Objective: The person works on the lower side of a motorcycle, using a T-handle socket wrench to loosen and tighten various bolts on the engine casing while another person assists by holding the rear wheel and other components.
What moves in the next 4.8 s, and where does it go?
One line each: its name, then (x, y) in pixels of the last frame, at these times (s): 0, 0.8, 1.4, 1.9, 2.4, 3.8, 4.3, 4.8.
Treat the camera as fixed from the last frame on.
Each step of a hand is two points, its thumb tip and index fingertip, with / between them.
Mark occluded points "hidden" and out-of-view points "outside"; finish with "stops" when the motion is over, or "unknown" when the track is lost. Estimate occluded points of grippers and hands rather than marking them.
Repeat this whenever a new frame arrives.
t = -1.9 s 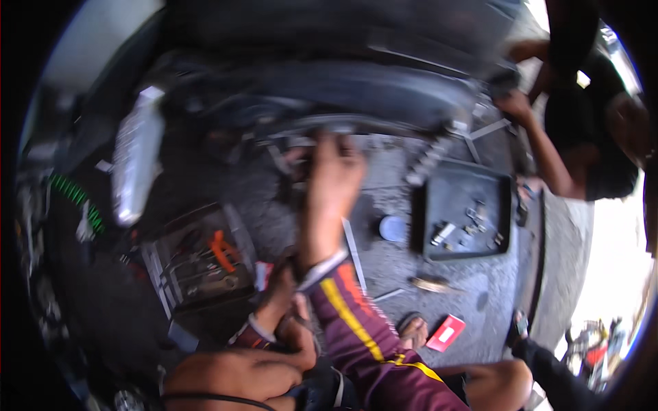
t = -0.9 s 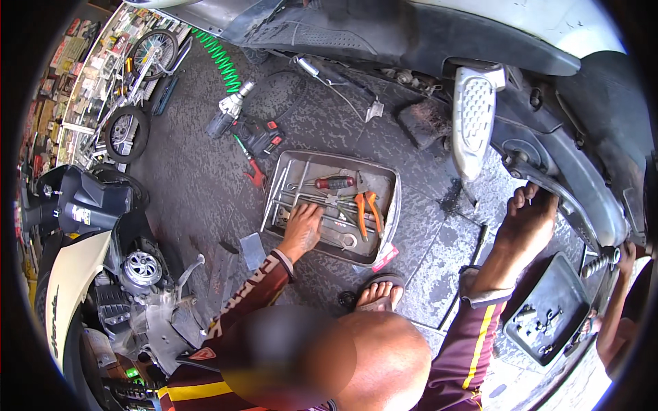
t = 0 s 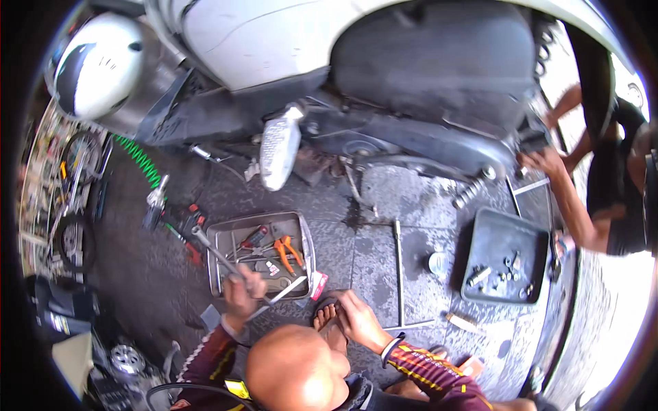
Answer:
T-handle socket wrench: (224, 261) (406, 248) (405, 250) (394, 261) stops
left hand: (231, 276)/(248, 284) (398, 236)/(405, 270) (402, 237)/(406, 270) (399, 294)/(394, 311) (399, 265)/(390, 284) (404, 264)/(401, 281) (400, 300)/(392, 313) (399, 274)/(394, 291)
right hand: (349, 307)/(345, 292) (399, 352)/(389, 349) (402, 347)/(388, 342) (378, 368)/(397, 336) (357, 364)/(376, 334) (369, 364)/(396, 332) (379, 356)/(355, 344) (369, 371)/(374, 346)

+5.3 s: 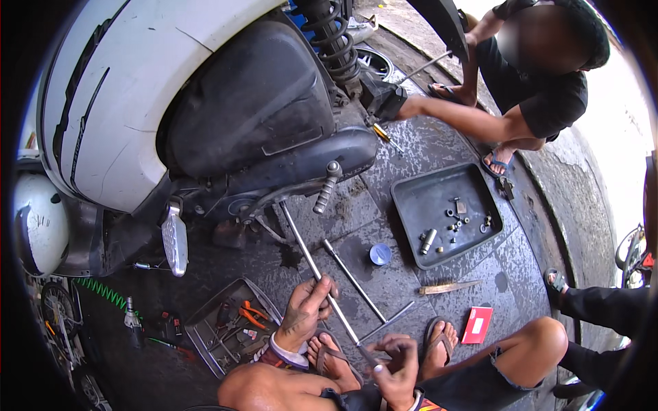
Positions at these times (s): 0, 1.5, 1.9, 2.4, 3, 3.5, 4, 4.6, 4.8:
T-handle socket wrench: (317, 273) (318, 279) (313, 279) (312, 276) (311, 277) (300, 279) (299, 285) (320, 305) (344, 312)
left hand: (325, 276)/(333, 295) (320, 281)/(331, 307) (313, 277)/(327, 305) (302, 277)/(318, 306) (306, 279)/(320, 301) (278, 219)/(296, 234) (275, 228)/(288, 242) (311, 275)/(318, 292) (322, 295)/(326, 304)
right hand: (361, 362)/(370, 344) (351, 363)/(353, 347) (348, 364)/(351, 345) (343, 369)/(352, 346) (313, 348)/(330, 325) (311, 340)/(318, 313) (319, 354)/(316, 323) (347, 354)/(344, 326) (399, 278)/(395, 267)

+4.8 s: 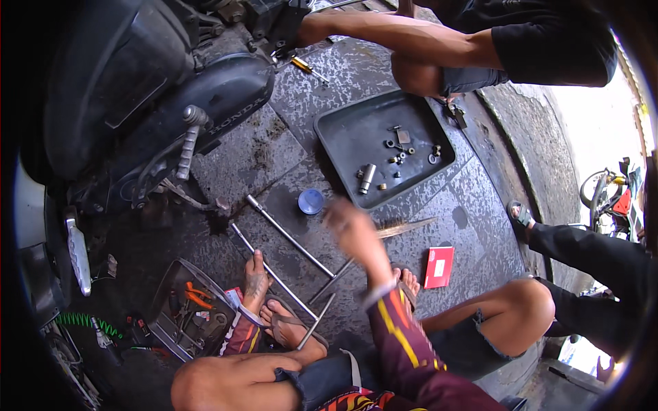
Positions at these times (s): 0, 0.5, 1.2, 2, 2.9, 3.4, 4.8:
small flat metal bracket: (403, 136) (411, 136) (339, 175) (229, 196) (218, 155) (215, 153) hidden
long steel bolt: hidden hidden (321, 172) (199, 205) (199, 152) (199, 149) hidden
left hand: (267, 256)/(274, 265) (296, 273)/(290, 276) (329, 200)/(319, 181) (207, 203)/(215, 206) (201, 152)/(207, 171) (201, 159)/(208, 163) (203, 153)/(206, 155)
right hand: (341, 229)/(335, 216) (414, 142)/(407, 135) (352, 165)/(353, 157) (240, 198)/(249, 189) (232, 150)/(231, 148) (233, 137)/(234, 128) (234, 125)/(234, 125)

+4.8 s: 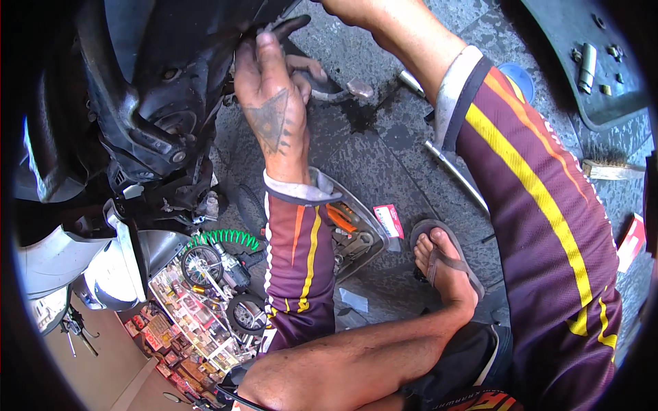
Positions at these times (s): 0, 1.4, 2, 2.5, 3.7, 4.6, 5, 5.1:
small flat metal bracket: hidden (292, 16) (297, 19) (297, 23) (301, 18) (302, 11) outside (281, 2)
long steel bolt: hidden hidden (278, 49) hidden hidden (302, 118) hidden hidden
left hand: (263, 32)/(281, 33) (246, 43)/(258, 28) (245, 44)/(257, 33) (246, 40)/(264, 36) (245, 40)/(273, 41) (303, 119)/(326, 118) (253, 42)/(270, 55) (254, 36)/(267, 51)

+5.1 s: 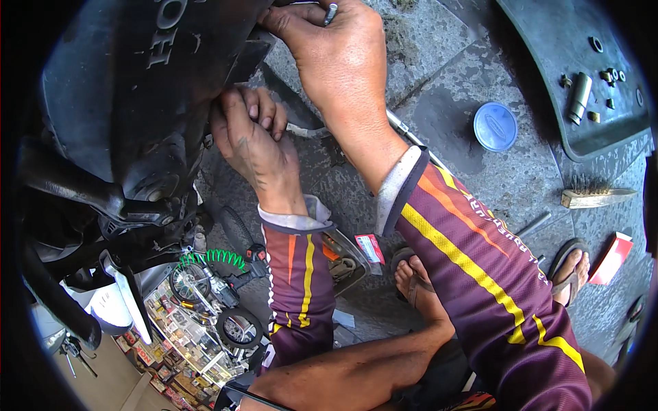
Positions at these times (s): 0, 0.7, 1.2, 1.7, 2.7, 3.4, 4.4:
small flat metal bracket: (255, 49) (249, 54) (250, 56) (249, 57) (253, 62) (249, 64) hidden
long steel bolt: (330, 14) (298, 13) (272, 14) (272, 10) (269, 32) hidden hidden
left hand: (230, 82)/(244, 98) (240, 76)/(251, 93) (236, 76)/(249, 101) (239, 80)/(249, 94) (240, 84)/(250, 104) (240, 79)/(250, 93) (241, 105)/(252, 89)
right hand: (277, 4)/(283, 2) (353, 44)/(349, 50) (302, 15)/(313, 15) (298, 14)/(309, 3) (280, 49)/(290, 25) (260, 34)/(279, 23) (257, 47)/(272, 37)

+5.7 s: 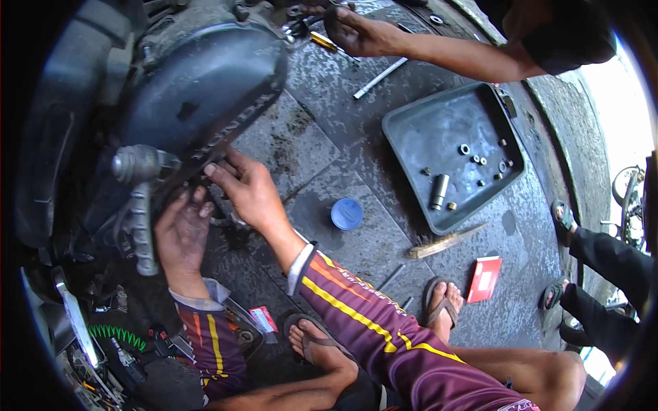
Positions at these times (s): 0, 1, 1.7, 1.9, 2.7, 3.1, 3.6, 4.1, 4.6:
T-handle socket wrench: hidden hidden (324, 290) (331, 295) (311, 266) (292, 248) (299, 237) (308, 234) (296, 246)
left hand: (186, 191)/(192, 172) (199, 176)/(203, 167) (225, 216)/(241, 219) (262, 264)/(272, 270) (315, 256)/(334, 263) (284, 213)/(309, 224) (286, 209)/(311, 219) (352, 285)/(360, 296) (329, 269)/(340, 282)
right hand: (218, 166)/(219, 151) (218, 168)/(220, 148) (289, 191)/(288, 203) (316, 279)/(326, 273) (356, 308)/(347, 274) (330, 279)/(319, 237) (376, 316)/(375, 296) (367, 345)/(365, 315) (355, 355)/(345, 330)

